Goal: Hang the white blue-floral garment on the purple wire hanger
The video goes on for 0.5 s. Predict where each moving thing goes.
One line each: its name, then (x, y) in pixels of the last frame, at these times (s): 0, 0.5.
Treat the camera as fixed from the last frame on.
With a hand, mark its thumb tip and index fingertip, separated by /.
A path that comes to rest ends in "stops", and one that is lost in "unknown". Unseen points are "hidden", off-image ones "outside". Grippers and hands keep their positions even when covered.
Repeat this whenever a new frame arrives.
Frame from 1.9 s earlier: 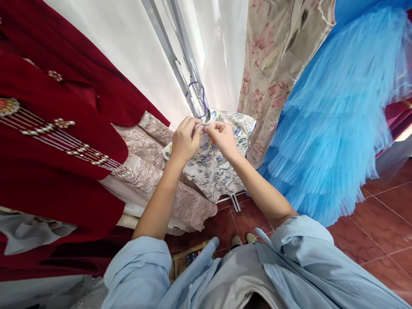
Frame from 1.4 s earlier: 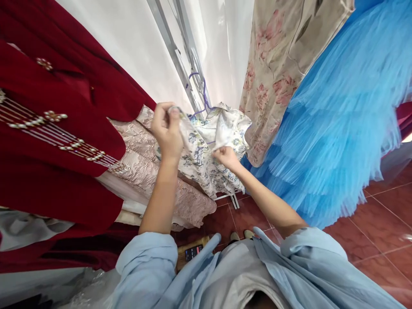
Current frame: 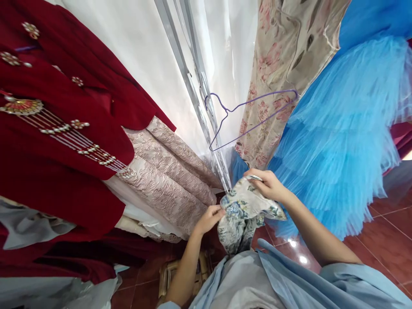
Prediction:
white blue-floral garment: (243, 213) (241, 193)
left hand: (225, 210)/(223, 218) (192, 183)/(191, 179)
right hand: (249, 180)/(243, 182) (283, 166)/(278, 168)

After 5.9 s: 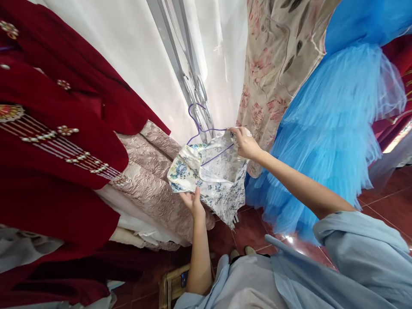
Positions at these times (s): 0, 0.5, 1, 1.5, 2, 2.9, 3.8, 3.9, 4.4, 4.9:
white blue-floral garment: (212, 178) (218, 174) (217, 174) (209, 174) (210, 170) (211, 166) (213, 174) (214, 177) (208, 173) (205, 175)
left hand: (194, 188)/(179, 182) (198, 186)/(183, 184) (201, 185)/(196, 183) (199, 202)/(191, 205) (225, 202)/(220, 198) (224, 196)/(224, 194) (225, 196)/(224, 200) (203, 178)/(200, 173) (174, 135)/(177, 137) (161, 174)/(168, 174)
right hand: (238, 147)/(230, 133) (237, 112)/(238, 123) (224, 166)/(224, 166) (221, 186)/(222, 187) (221, 185)/(224, 185) (222, 191)/(225, 196) (198, 142)/(203, 147) (202, 148)/(206, 152) (207, 169)/(210, 172) (215, 198)/(216, 192)

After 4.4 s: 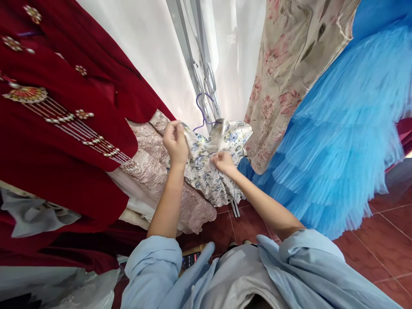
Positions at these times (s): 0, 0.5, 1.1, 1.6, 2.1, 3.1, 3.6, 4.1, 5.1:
white blue-floral garment: (212, 165) (210, 167) (231, 205) (232, 189) (228, 191) (243, 207) (234, 204) (222, 183) (232, 169)
purple wire hanger: (206, 130) (206, 130) (206, 130) (212, 143) (216, 164) (235, 174) (216, 181) (195, 143) (215, 130)
left hand: (181, 124)/(184, 127) (168, 163)/(174, 163) (226, 197)/(228, 194) (194, 197)/(198, 197) (190, 203)/(192, 203) (192, 179)/(192, 179) (184, 197)/(185, 194) (170, 167)/(169, 165) unknown
right hand: (211, 161)/(214, 164) (217, 190)/(219, 185) (231, 187)/(234, 190) (248, 134)/(250, 136) (256, 155)/(262, 159) (288, 194)/(286, 199) (272, 167)/(269, 168) (251, 165)/(242, 163) (274, 164)/(269, 170)

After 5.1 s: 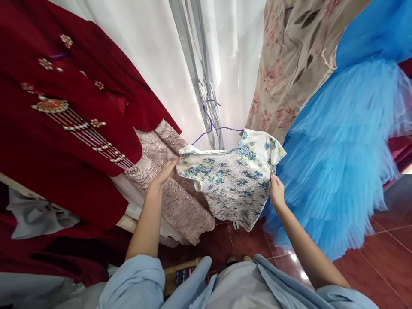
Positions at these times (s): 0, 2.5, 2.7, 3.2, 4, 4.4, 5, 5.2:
white blue-floral garment: (232, 179) (213, 181) (212, 182) (217, 176) (216, 179) (213, 177) (221, 184) (217, 182)
right hand: (272, 175)/(267, 181) (227, 198)/(231, 200) (226, 201)/(230, 207) (221, 212)/(222, 213) (218, 218)/(220, 224) (210, 148)/(211, 153) (216, 139)/(216, 144) (217, 138)/(218, 144)

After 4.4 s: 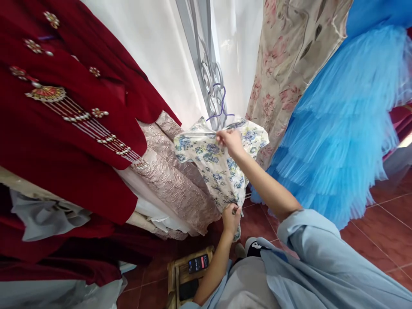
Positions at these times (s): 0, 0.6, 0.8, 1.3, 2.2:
white blue-floral garment: (221, 163) (232, 167) (228, 166) (226, 153) (220, 157)
left hand: (239, 207)/(239, 212) (215, 142)/(215, 137) (224, 118)/(222, 123) (155, 104)/(162, 115) (162, 136)/(165, 135)
right hand: (217, 133)/(219, 138) (223, 122)/(225, 127) (225, 121)/(226, 127) (232, 180)/(234, 183) (228, 188)/(230, 192)

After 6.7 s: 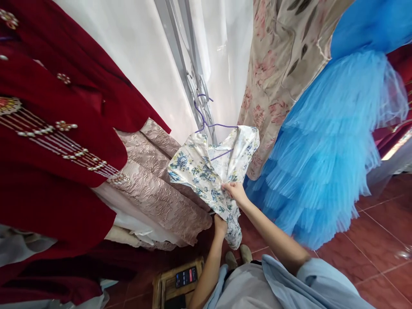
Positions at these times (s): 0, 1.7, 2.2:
white blue-floral garment: (214, 174) (212, 180) (242, 196)
left hand: (228, 213)/(228, 211) (172, 166)/(182, 168) (225, 198)/(225, 197)
right hand: (222, 184)/(225, 193) (213, 195)/(216, 194) (247, 162)/(252, 165)

